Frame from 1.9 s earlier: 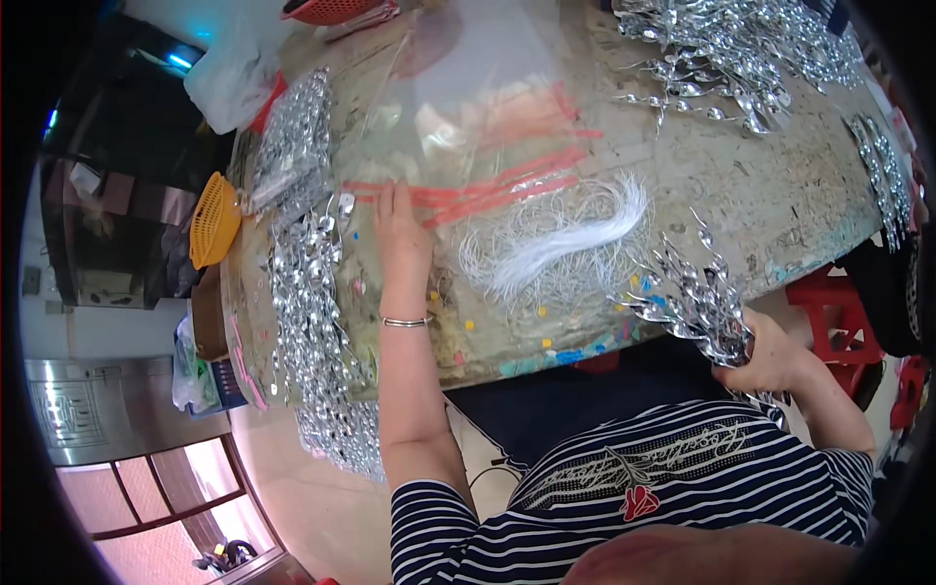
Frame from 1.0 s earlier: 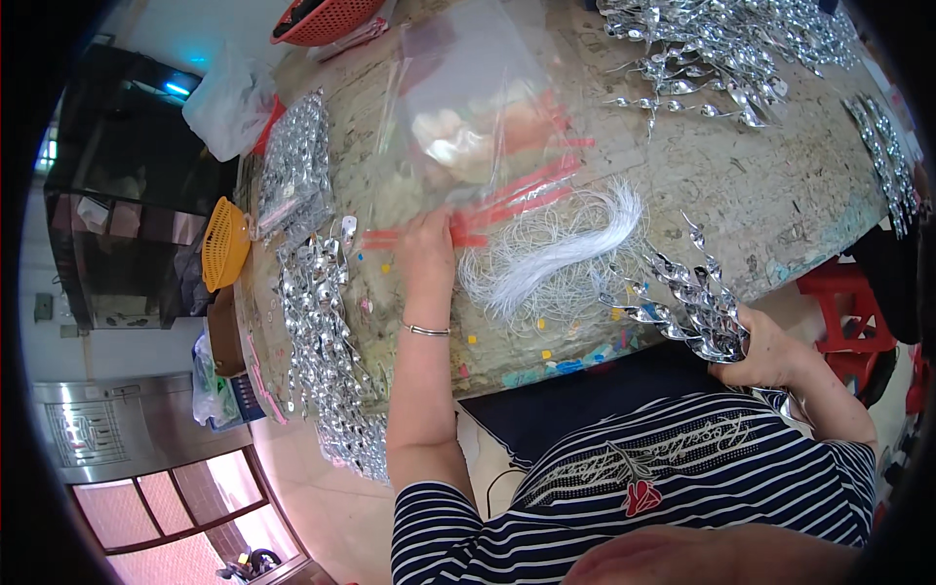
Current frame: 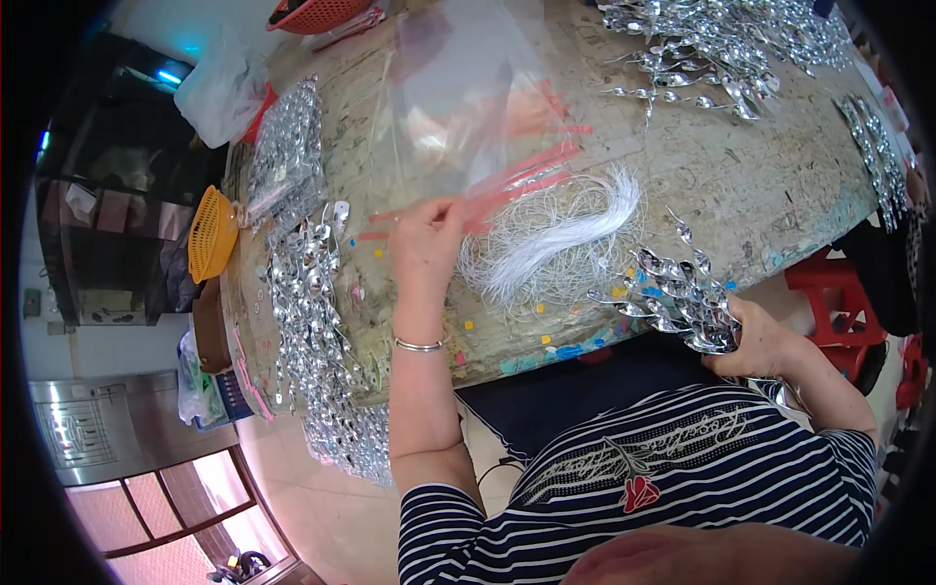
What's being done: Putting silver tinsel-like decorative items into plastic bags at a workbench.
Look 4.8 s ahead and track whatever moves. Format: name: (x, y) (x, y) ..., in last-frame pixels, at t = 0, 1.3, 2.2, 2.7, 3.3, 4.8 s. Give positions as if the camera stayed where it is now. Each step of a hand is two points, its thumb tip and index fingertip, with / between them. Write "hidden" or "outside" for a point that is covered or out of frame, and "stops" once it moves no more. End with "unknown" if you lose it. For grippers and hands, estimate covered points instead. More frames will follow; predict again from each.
clear plastic bag with red strip: (442, 129) (655, 281) (694, 289) (698, 278) (609, 198) outside
bunch of silver spiral ornaments: (702, 314) (727, 320) (709, 324) (711, 322) (718, 309) (731, 254)
left hand: (457, 207)/(452, 206) (647, 257)/(644, 243) (680, 260)/(685, 251) (672, 281)/(681, 272) (696, 280)/(711, 267) (654, 235)/(606, 206)
right hand: (709, 364)/(699, 327) (740, 353)/(726, 310) (724, 357)/(718, 321) (727, 360)/(713, 325) (716, 350)/(707, 325) (724, 325)/(707, 278)

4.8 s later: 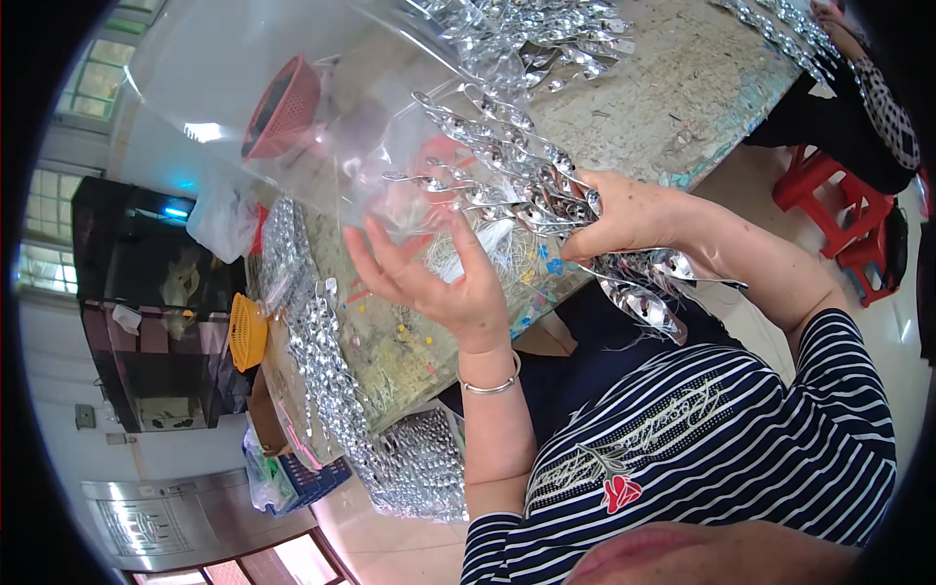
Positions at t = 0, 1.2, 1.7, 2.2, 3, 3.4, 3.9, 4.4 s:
clear plastic bag with red strip: (322, 117) (355, 167) (379, 185) (415, 202) (420, 206) (414, 219) stops
bunch of silver spiral ornaments: (556, 197) (563, 231) (561, 237) (560, 245) (561, 234) (557, 247) (558, 254) (556, 244)
left hand: (451, 216)/(373, 218) (459, 257)/(423, 244) (446, 246)/(444, 257) (451, 254)/(434, 245) (467, 272)/(422, 255) (457, 263)/(446, 255) (428, 253)/(427, 253) (477, 240)/(470, 237)
right hand: (571, 257)/(555, 227) (582, 285)/(565, 258) (578, 289)/(564, 263) (578, 293)/(563, 266) (580, 281)/(571, 261) (581, 282)/(566, 271) (582, 289)/(570, 265) (573, 283)/(563, 268)

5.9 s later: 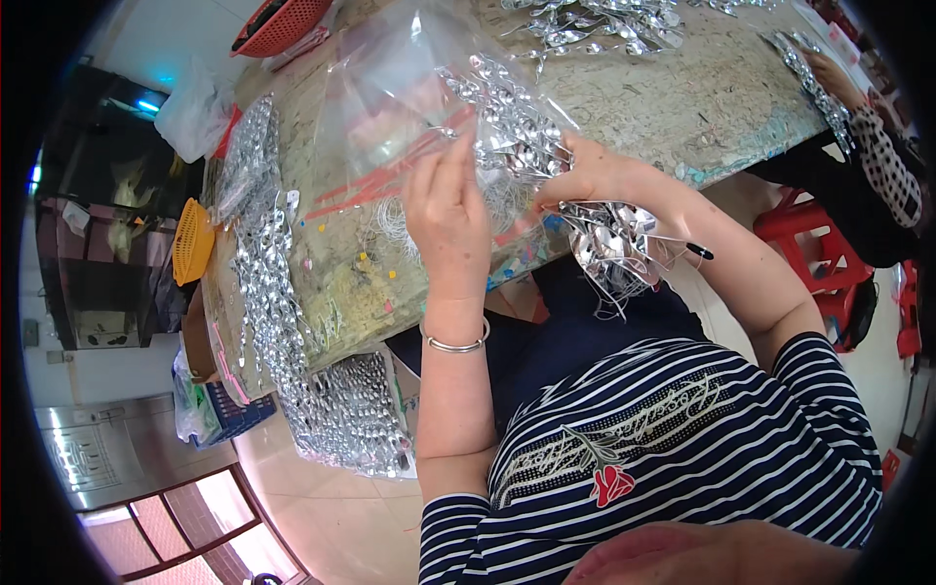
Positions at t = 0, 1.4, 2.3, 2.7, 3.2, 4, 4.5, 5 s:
clear plastic bag with red strip: (431, 117) (437, 125) (446, 134) (448, 156) (463, 163) (426, 90) (494, 139) (497, 141)
bunch of silver spiral ornaments: (548, 168) (518, 160) (476, 136) (474, 162) (478, 167) (426, 93) (483, 127) (484, 124)
left hand: (467, 166)/(468, 138) (498, 215)/(487, 186) (491, 229)/(474, 197) (494, 246)/(478, 227) (476, 252)/(462, 236) (362, 151)/(389, 188) (513, 218)/(510, 245) (512, 230)/(502, 246)
right hand: (540, 208)/(534, 172) (486, 164)/(463, 133) (435, 128)/(423, 93) (441, 144)/(448, 101) (553, 234)/(543, 173) (504, 6)/(524, 23) (599, 131)/(600, 127) (566, 174)/(545, 143)

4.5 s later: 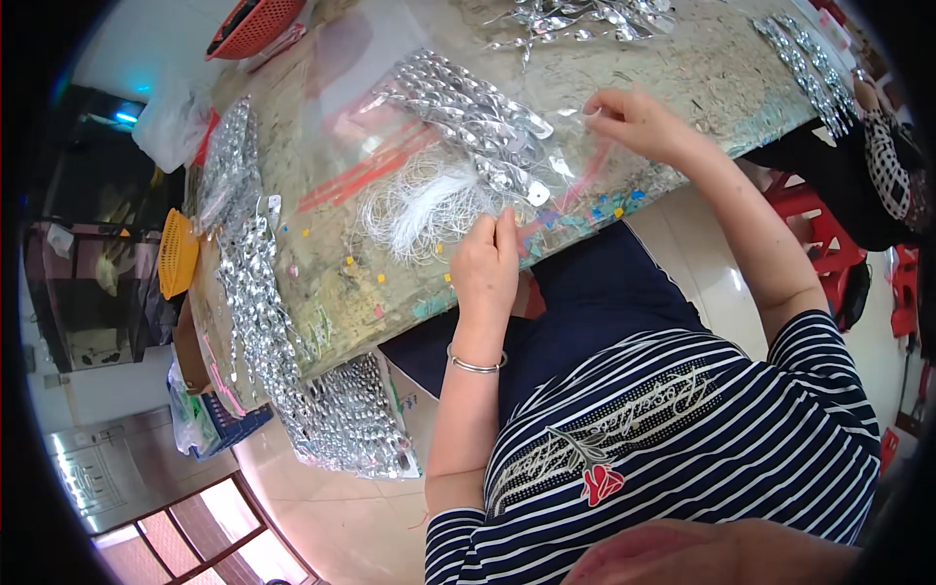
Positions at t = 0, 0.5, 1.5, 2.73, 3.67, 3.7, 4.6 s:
left hand: (505, 214)/(503, 242) (505, 227)/(494, 244) (467, 233)/(466, 247) (474, 238)/(469, 246) stops
right hand: (593, 120)/(593, 117) (560, 167)/(537, 134) (493, 179)/(494, 175) (555, 205)/(558, 182) (538, 192)/(543, 177) (532, 191)/(538, 176) (529, 160)/(524, 141)

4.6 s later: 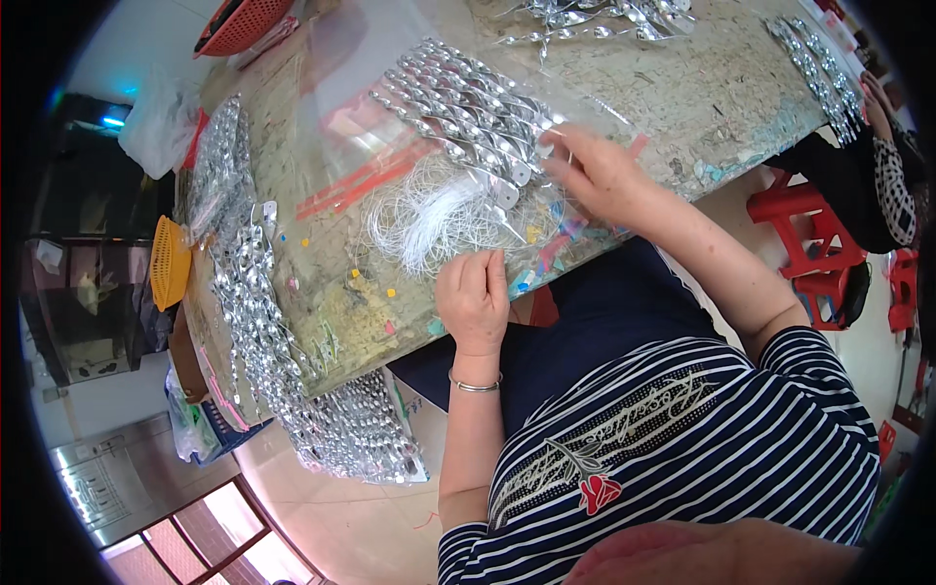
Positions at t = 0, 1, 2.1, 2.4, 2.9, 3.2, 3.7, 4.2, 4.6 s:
left hand: (497, 253)/(491, 260) (500, 255)/(493, 260) (499, 253)/(493, 259) (499, 255)/(493, 260) (494, 255)/(490, 260) (505, 253)/(498, 257) (501, 259)/(495, 260) (252, 310)/(205, 329) (270, 331)/(241, 340)
right hand: (551, 166)/(545, 146) (524, 156)/(513, 132) (536, 124)/(535, 117) (532, 126)/(529, 115) (502, 176)/(497, 133) (511, 161)/(510, 117) (517, 171)/(502, 127) (630, 250)/(618, 238) (576, 302)/(563, 289)

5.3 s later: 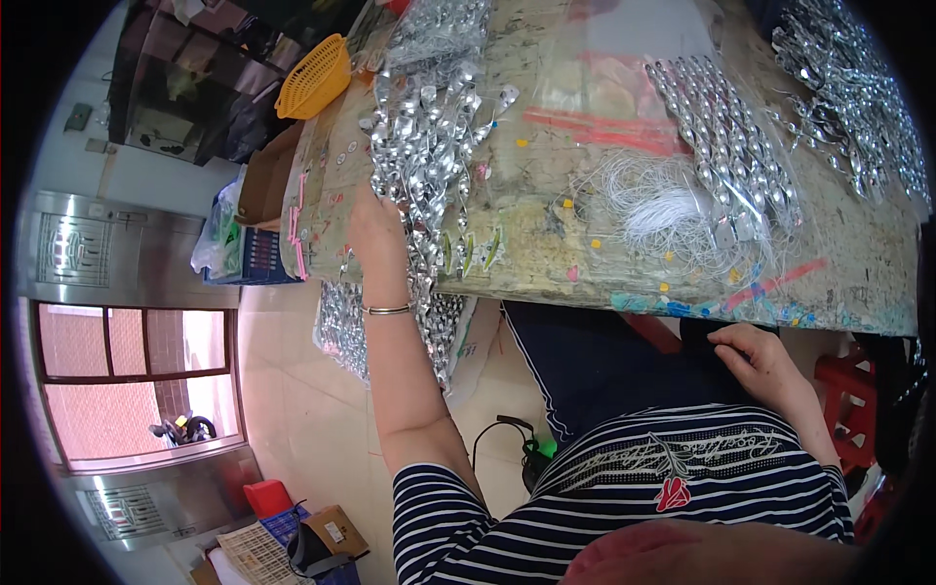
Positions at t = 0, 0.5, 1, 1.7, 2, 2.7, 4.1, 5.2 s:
bunch of silver spiral ornaments: (424, 190) (444, 193) (469, 193) (469, 200) (473, 203) (475, 202) (486, 204) (465, 197)
left hand: (385, 200)/(372, 191) (430, 221)/(423, 199) (484, 239)/(446, 219) (401, 232)/(384, 224) (419, 212)/(402, 198) (461, 222)/(430, 204) (518, 230)/(470, 208) (484, 233)/(455, 211)
right hand: (722, 353)/(716, 338) (717, 358)/(712, 343) (717, 364)/(710, 350) (711, 362)/(704, 349) (709, 364)/(702, 351) unknown

